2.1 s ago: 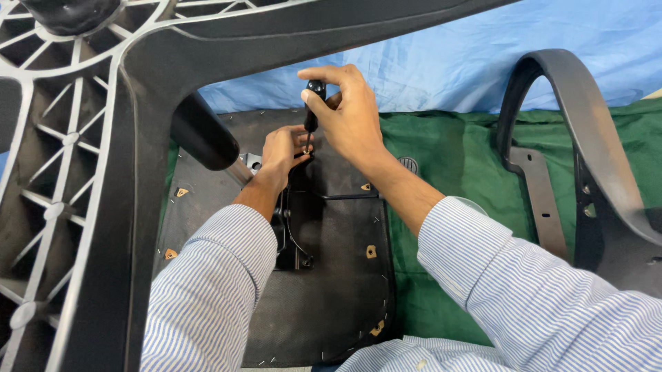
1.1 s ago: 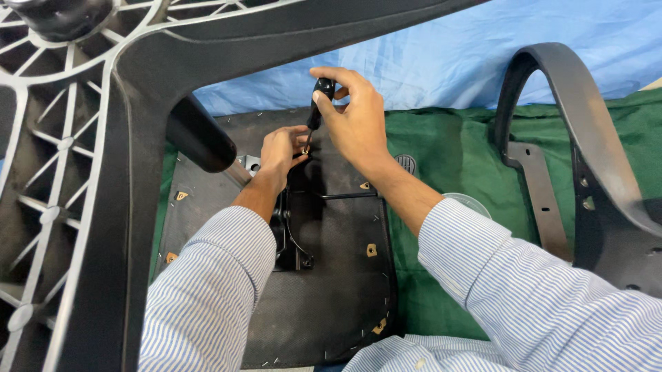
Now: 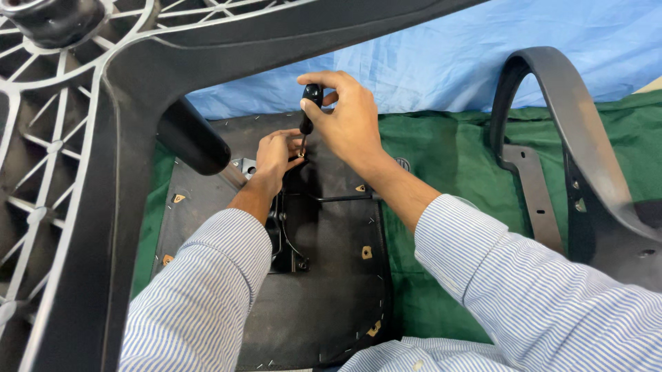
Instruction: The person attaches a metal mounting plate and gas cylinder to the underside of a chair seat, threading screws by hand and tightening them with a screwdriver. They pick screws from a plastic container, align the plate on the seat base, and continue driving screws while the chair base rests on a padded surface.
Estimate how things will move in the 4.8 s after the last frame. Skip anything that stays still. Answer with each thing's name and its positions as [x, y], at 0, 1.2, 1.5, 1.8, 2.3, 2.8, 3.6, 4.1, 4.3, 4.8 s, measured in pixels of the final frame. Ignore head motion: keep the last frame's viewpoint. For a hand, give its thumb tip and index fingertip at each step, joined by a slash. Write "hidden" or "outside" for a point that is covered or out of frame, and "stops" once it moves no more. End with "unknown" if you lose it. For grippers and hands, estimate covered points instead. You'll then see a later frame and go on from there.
black-handled screwdriver: [308, 115] [295, 114] [301, 117] [306, 122] [305, 116] [302, 123] [303, 132] [304, 129] [309, 128] [310, 128]
left hand: [286, 136]/[301, 132] [298, 140]/[306, 135] [300, 157]/[303, 136] [306, 156]/[304, 136] [302, 156]/[308, 139] [305, 156]/[305, 143] [303, 153]/[308, 148] [308, 155]/[304, 146] [307, 153]/[304, 147] [308, 149]/[302, 144]
right hand: [304, 105]/[301, 81] [295, 132]/[289, 113] [308, 125]/[291, 119] [299, 108]/[298, 92] [318, 123]/[291, 97] [301, 125]/[290, 95] [300, 122]/[298, 103] [308, 140]/[301, 134] [308, 140]/[303, 134] [318, 128]/[302, 109]

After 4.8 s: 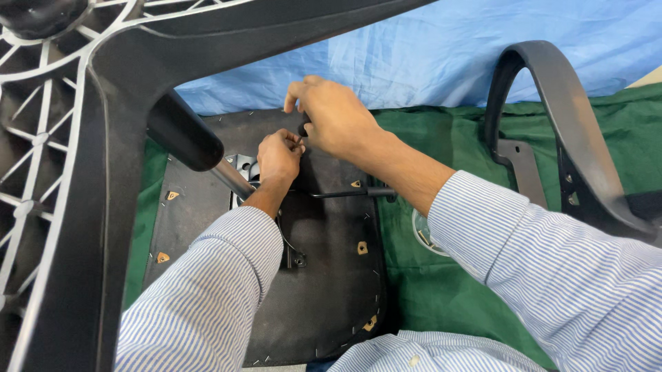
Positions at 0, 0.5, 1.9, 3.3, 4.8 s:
black-handled screwdriver: [304, 128] [327, 128] [342, 168] [337, 173] hidden
five-star chair base with gas cylinder and mounting plate: [181, 127] [181, 127] [181, 127] [186, 134] [180, 88]
left hand: [302, 148]/[295, 143] [295, 142]/[292, 136] [446, 246]/[466, 240] [269, 242]/[239, 235] [278, 255]/[256, 235]
right hand: [311, 129]/[296, 109] [332, 130]/[332, 121] [366, 154]/[358, 147] [351, 192]/[346, 182] [355, 192]/[351, 185]

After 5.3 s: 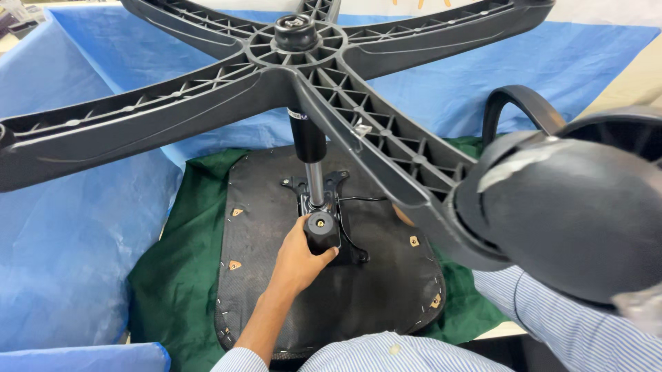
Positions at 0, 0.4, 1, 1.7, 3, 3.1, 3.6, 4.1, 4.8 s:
black-handled screwdriver: hidden [358, 187] [347, 197] [347, 200] [362, 248] [343, 245] [275, 238] [254, 202] [260, 186]
five-star chair base with gas cylinder and mounting plate: [306, 126] [313, 128] [298, 126] [298, 119] [251, 149] [277, 139] [272, 149] stops
left hand: [335, 250]/[315, 218] [327, 259]/[317, 217] [331, 248]/[308, 210] [272, 186]/[293, 188] [269, 173]/[322, 196] [277, 186]/[299, 199] [268, 226]/[290, 225] [273, 200]/[281, 201] [275, 190]/[287, 187]
right hand: [388, 190]/[385, 188] [379, 196]/[375, 197] [368, 213]/[364, 213] [366, 219]/[365, 222] [373, 260]/[374, 260] [362, 265]/[361, 264] [291, 255]/[296, 233] [251, 210]/[257, 190] [261, 192]/[265, 175]

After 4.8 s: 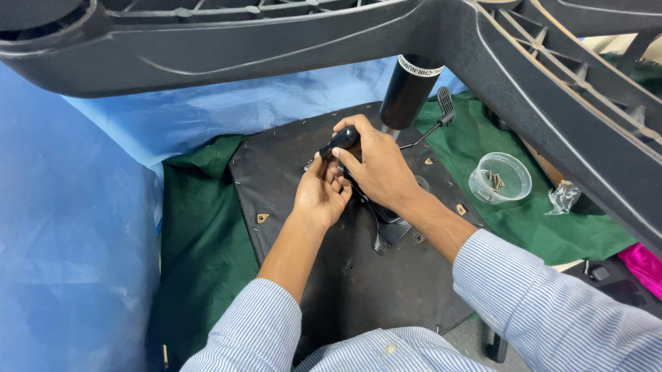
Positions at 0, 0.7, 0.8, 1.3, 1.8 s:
black-handled screwdriver: [334, 145] [318, 132] [315, 130] [308, 123] [305, 119]
left hand: [318, 157]/[333, 153] [329, 173]/[341, 163] [322, 183]/[329, 172] [300, 153]/[300, 139] [303, 132]/[309, 120]
right hand: [337, 152]/[339, 132] [320, 138]/[315, 117] [317, 136]/[311, 115] [303, 126]/[311, 109] [303, 119]/[307, 104]

